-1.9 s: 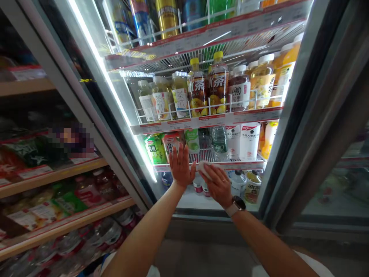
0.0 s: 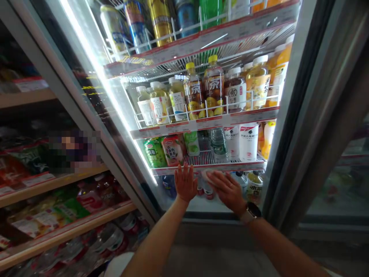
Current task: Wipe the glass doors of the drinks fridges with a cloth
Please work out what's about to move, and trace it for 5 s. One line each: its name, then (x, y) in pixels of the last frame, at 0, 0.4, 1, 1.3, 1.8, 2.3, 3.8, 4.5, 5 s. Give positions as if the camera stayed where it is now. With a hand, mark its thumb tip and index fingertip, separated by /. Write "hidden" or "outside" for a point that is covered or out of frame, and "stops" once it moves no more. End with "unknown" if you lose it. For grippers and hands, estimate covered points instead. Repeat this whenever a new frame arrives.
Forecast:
white cleaning cloth: (210, 176) (210, 166) (230, 157) (230, 161) (217, 178) (227, 159) (128, 158) (136, 156) (158, 171)
left hand: (195, 178)/(191, 167) (195, 178)/(191, 168) (195, 178)/(191, 167) (195, 178)/(191, 167) (195, 178)/(191, 167) (195, 178)/(191, 167) (129, 165)/(126, 161) (146, 160)/(127, 152) (154, 176)/(153, 164)
right hand: (215, 185)/(206, 182) (214, 178)/(205, 173) (233, 167)/(225, 161) (229, 171)/(224, 163) (224, 187)/(213, 184) (226, 170)/(220, 162) (162, 159)/(147, 148) (160, 158)/(146, 147) (164, 159)/(147, 149)

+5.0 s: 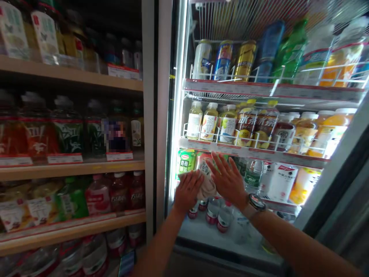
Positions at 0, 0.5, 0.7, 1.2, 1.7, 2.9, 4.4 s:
white cleaning cloth: (203, 185) (208, 182) (171, 166) (197, 183) (203, 189) (181, 201) (205, 186)
left hand: (194, 190)/(202, 176) (205, 190)/(210, 178) (176, 175)/(171, 163) (194, 191)/(203, 183) (210, 199)/(211, 187) (184, 209)/(184, 199) (208, 195)/(210, 184)
right hand: (214, 174)/(208, 161) (221, 184)/(224, 170) (220, 183)/(225, 169) (221, 183)/(225, 169) (221, 183)/(225, 169) (220, 184)/(226, 170) (220, 193)/(225, 181)

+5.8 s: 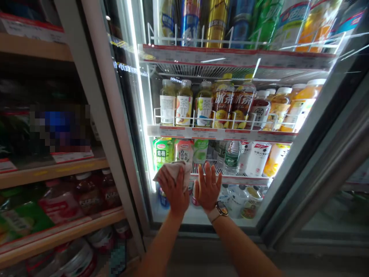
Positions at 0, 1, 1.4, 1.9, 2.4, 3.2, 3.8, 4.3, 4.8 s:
white cleaning cloth: (175, 173) (181, 176) (152, 176) (164, 176) (185, 179) (180, 174) (151, 173) (183, 178) (169, 179)
left hand: (187, 182)/(182, 169) (183, 185)/(186, 173) (162, 183)/(149, 173) (168, 185)/(165, 173) (191, 189)/(188, 176) (188, 184)/(183, 172) (158, 183)/(150, 171) (183, 188)/(188, 177) (177, 186)/(172, 177)

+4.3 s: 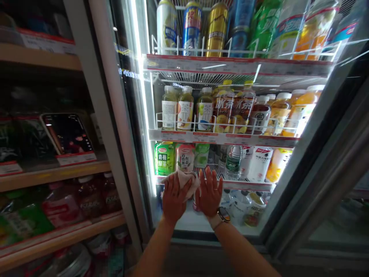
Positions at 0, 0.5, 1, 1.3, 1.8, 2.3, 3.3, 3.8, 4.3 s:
white cleaning cloth: (184, 182) (169, 184) (159, 181) (160, 183) (168, 181) (172, 180) (187, 178) (148, 179) (180, 178)
left hand: (184, 193)/(189, 182) (177, 191)/(172, 181) (162, 190)/(161, 179) (169, 190)/(160, 181) (168, 191)/(171, 179) (181, 189)/(176, 178) (193, 189)/(193, 177) (154, 189)/(148, 176) (181, 189)/(184, 178)

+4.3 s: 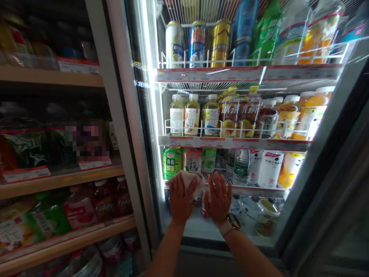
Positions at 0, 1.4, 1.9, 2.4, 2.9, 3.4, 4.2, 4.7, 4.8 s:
white cleaning cloth: (189, 182) (162, 177) (179, 178) (180, 179) (162, 176) (188, 185) (192, 187) (161, 181) (163, 187)
left hand: (191, 192)/(193, 182) (172, 187)/(163, 176) (182, 189)/(182, 176) (197, 191)/(186, 177) (170, 185)/(163, 173) (197, 195)/(194, 183) (197, 197)/(198, 187) (170, 188)/(160, 177) (172, 196)/(162, 187)

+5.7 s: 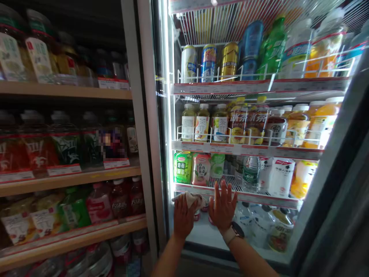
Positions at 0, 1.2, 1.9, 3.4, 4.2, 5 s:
white cleaning cloth: (190, 200) (165, 188) (184, 185) (201, 193) (190, 186) (179, 186)
left hand: (188, 208)/(195, 201) (170, 195)/(163, 184) (188, 194)/(185, 183) (207, 203)/(209, 194) (201, 196)/(195, 185) (189, 194)/(181, 183)

